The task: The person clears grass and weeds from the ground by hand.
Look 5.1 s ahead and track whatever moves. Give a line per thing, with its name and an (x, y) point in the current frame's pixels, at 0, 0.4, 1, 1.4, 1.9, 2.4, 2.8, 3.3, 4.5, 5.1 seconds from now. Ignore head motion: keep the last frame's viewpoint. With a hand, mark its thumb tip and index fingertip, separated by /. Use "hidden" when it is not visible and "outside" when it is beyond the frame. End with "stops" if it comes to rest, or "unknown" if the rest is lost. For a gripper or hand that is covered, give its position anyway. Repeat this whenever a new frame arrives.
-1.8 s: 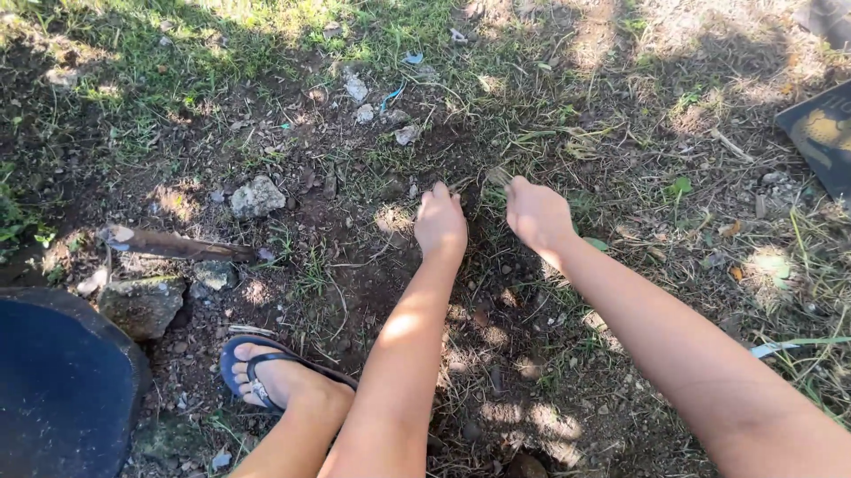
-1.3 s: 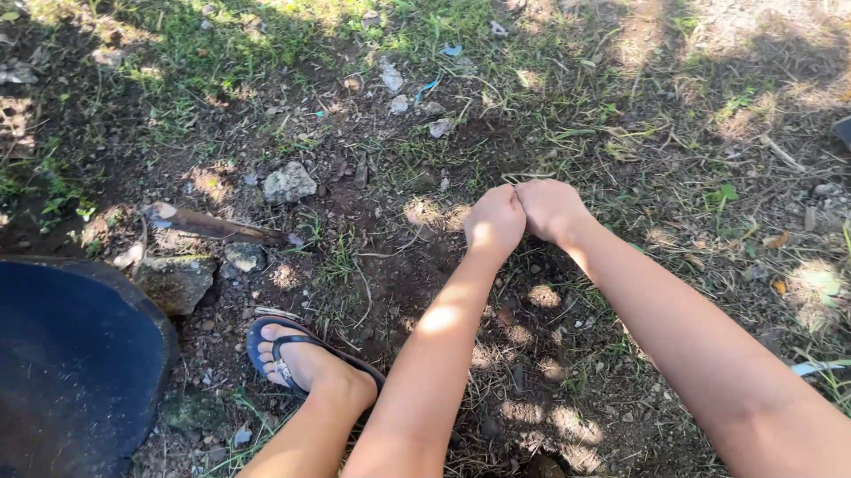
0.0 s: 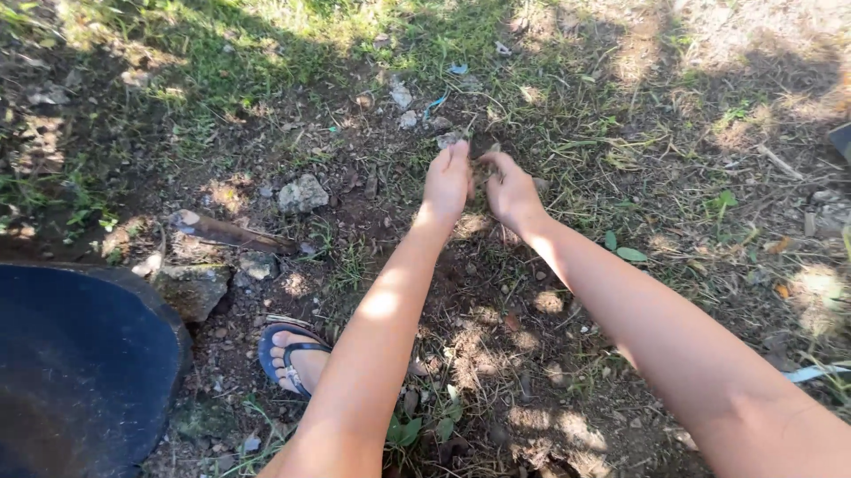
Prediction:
small handful of weeds: (493, 151) (526, 159) (421, 201) (431, 206) (400, 215) (316, 259) (329, 194) (387, 203) (527, 189) (535, 222)
left hand: (463, 146)/(469, 161) (461, 210)/(446, 150) (321, 226)/(337, 200) (306, 275)/(332, 237) (321, 258)/(319, 256) (309, 274)/(315, 275) (301, 241)/(294, 221) (380, 181)/(376, 181) (465, 215)/(468, 208) (504, 219)/(514, 205)
right hand: (493, 177)/(484, 159) (527, 175)/(528, 168) (413, 213)/(427, 216) (425, 220)/(435, 221) (394, 234)/(406, 238) (322, 280)/(322, 277) (332, 206)/(340, 211) (387, 213)/(397, 217) (548, 188)/(551, 200) (546, 239)/(545, 219)

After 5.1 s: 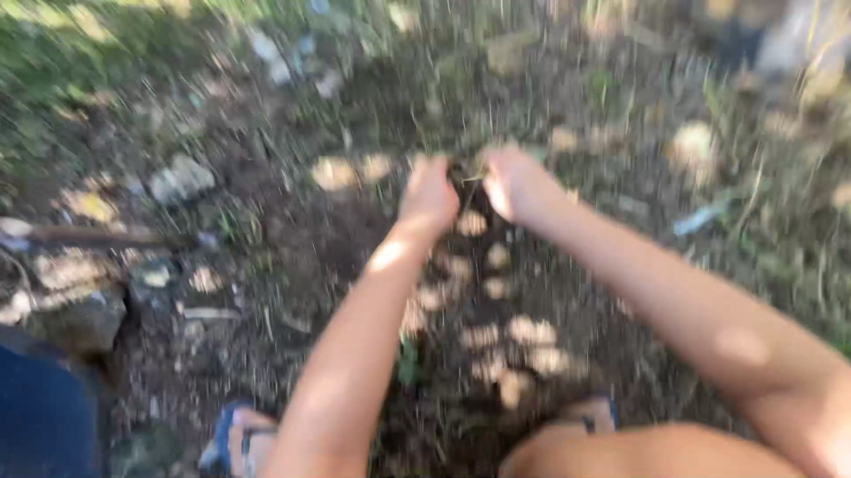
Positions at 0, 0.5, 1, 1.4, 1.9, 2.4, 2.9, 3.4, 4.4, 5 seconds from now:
small handful of weeds: (475, 170) (591, 195) hidden hidden hidden hidden hidden hidden hidden hidden
green and white plastic wrapper: (698, 219) (698, 219) (698, 219) (698, 219) (707, 289) (723, 295) stops
left hand: (443, 175)/(448, 158) (519, 193)/(524, 171) (729, 182)/(752, 156) (790, 171)/(798, 150) (802, 201)/(833, 164) (759, 168)/(756, 168) (833, 211)/(807, 202) (806, 252)/(845, 234) (836, 308)/outside outside
right hand: (489, 184)/(483, 165) (606, 213)/(606, 187) (840, 210)/outside (802, 163)/(801, 162) (808, 270)/(794, 281) (819, 181)/(839, 130) outside/(847, 250) (813, 327)/(811, 335) (844, 390)/outside outside

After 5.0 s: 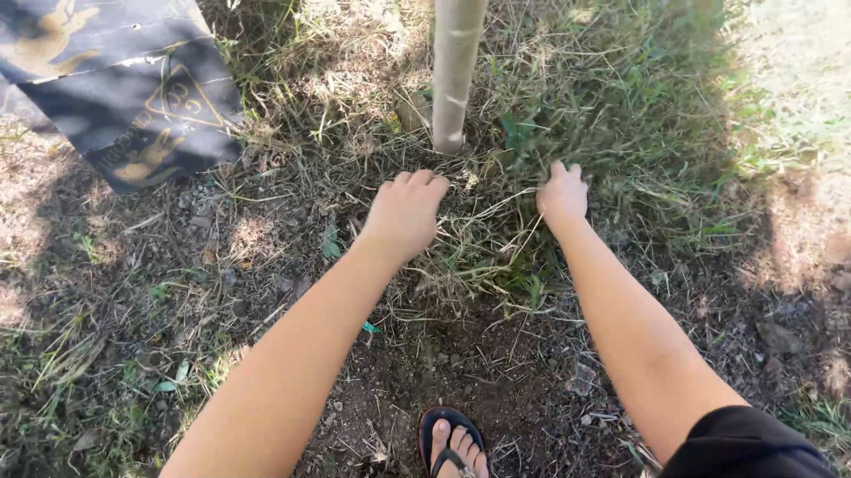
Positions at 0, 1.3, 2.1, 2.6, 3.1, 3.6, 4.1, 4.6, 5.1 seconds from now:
bundle of loose dry and green grass: (479, 252) (523, 253) (535, 267) (541, 276) (532, 254) (480, 237) (451, 261) (451, 261) (433, 248)
left hand: (423, 213)/(440, 185) (499, 276)/(490, 254) (535, 242)/(515, 228) (509, 252)/(513, 249) (484, 217)/(493, 208) (439, 194)/(435, 177) (352, 166)/(347, 168) (418, 242)/(409, 253) (383, 211)/(385, 210)
right hand: (536, 183)/(554, 170) (577, 211)/(608, 182) (486, 278)/(492, 278) (569, 222)/(592, 180) (494, 257)/(495, 271) (436, 241)/(464, 209) (422, 268)/(453, 221) (414, 270)/(450, 221) (411, 234)/(421, 238)

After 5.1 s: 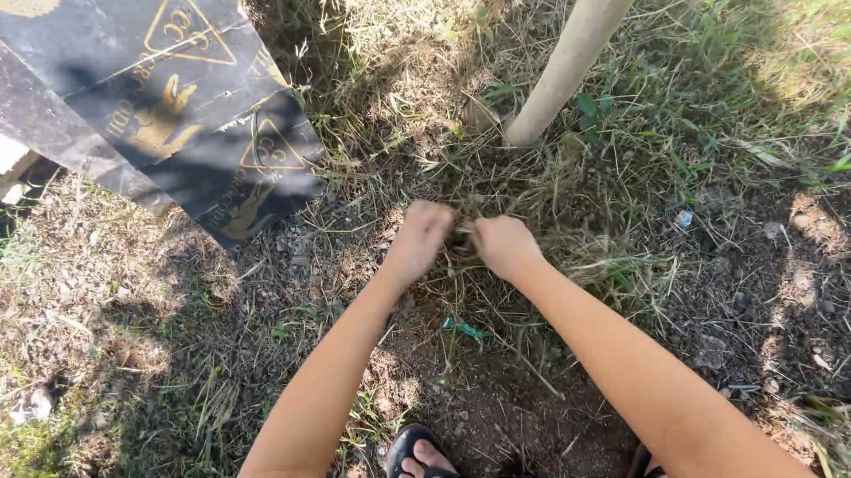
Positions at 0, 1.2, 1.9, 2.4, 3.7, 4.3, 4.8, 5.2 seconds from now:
bundle of loose dry and green grass: (499, 246) (508, 263) stops
left hand: (449, 218)/(448, 217) (486, 246)/(479, 244) (443, 168)/(425, 117) (417, 146)/(423, 162) (479, 161)/(476, 159) (477, 154)/(475, 175) (408, 190)/(408, 208) (426, 196)/(421, 214)
right hand: (475, 236)/(485, 238) (500, 287)/(497, 245) (464, 260)/(498, 215) (467, 262)/(500, 219) (469, 258)/(501, 216) (470, 261)/(501, 213) stops

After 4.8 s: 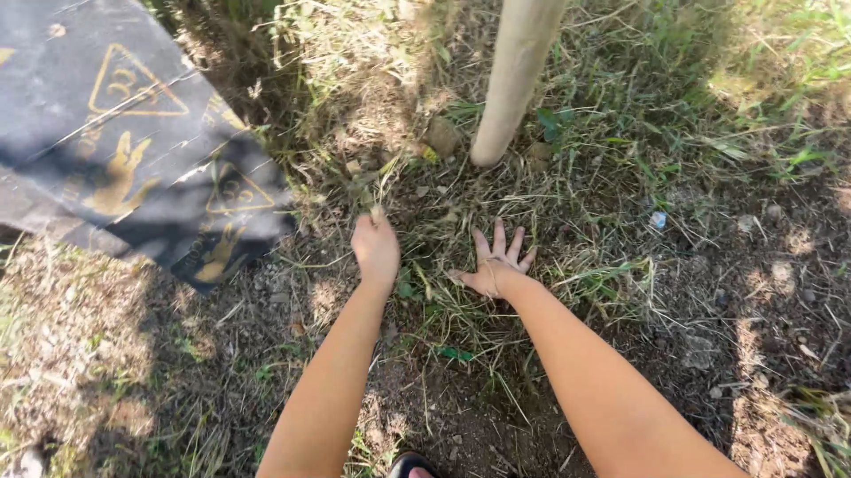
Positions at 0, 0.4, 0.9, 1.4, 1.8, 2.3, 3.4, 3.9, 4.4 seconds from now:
bundle of loose dry and green grass: (492, 276) (492, 276) (484, 276) (511, 271) (507, 273) (474, 275) (474, 236) (455, 253) (470, 256)
left hand: (378, 208)/(381, 225) (398, 212)/(395, 230) (437, 246)/(430, 267) (482, 298)/(457, 248) (510, 299)/(485, 244) (471, 290)/(478, 267) (418, 247)/(416, 210) (477, 296)/(469, 265) (481, 325)/(470, 280)
right hand: (448, 276)/(474, 226) (452, 275)/(479, 228) (459, 286)/(482, 237) (529, 233)/(540, 207) (524, 241)/(555, 246) (464, 255)/(495, 242) (559, 241)/(549, 224) (520, 317)/(519, 251) (520, 298)/(524, 295)

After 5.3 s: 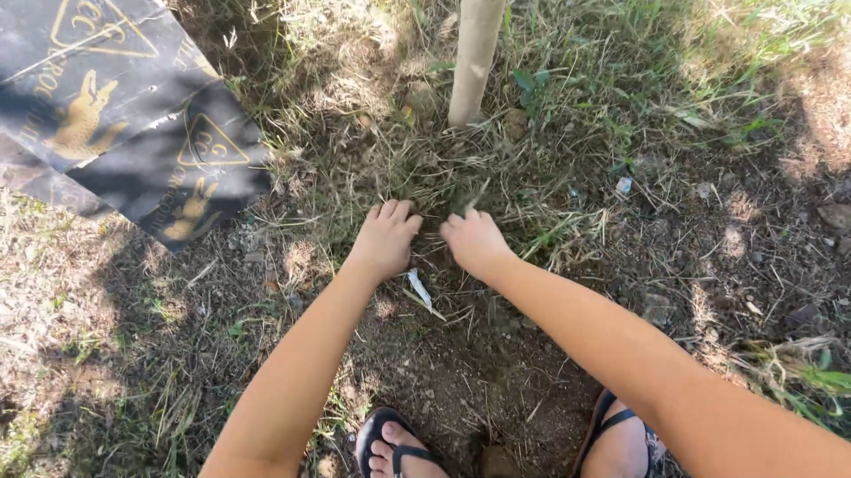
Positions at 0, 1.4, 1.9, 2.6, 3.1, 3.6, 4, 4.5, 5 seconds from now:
bundle of loose dry and green grass: (439, 199) (445, 207) (427, 207) (447, 208) (475, 213) (531, 239) stops
left hand: (405, 241)/(415, 221) (396, 224)/(379, 208) (415, 225)/(381, 203) (430, 193)/(413, 195) (474, 185)/(469, 172) (548, 144)/(533, 89) (593, 126)/(598, 82) (619, 57)/outside (594, 80)/(588, 77)
right hand: (457, 247)/(453, 238) (500, 217)/(504, 207) (439, 222)/(416, 157) (457, 215)/(449, 166) (515, 156)/(513, 150) (575, 111)/(573, 104) (623, 57)/(676, 2) (628, 65)/(669, 18) (628, 70)/(663, 21)

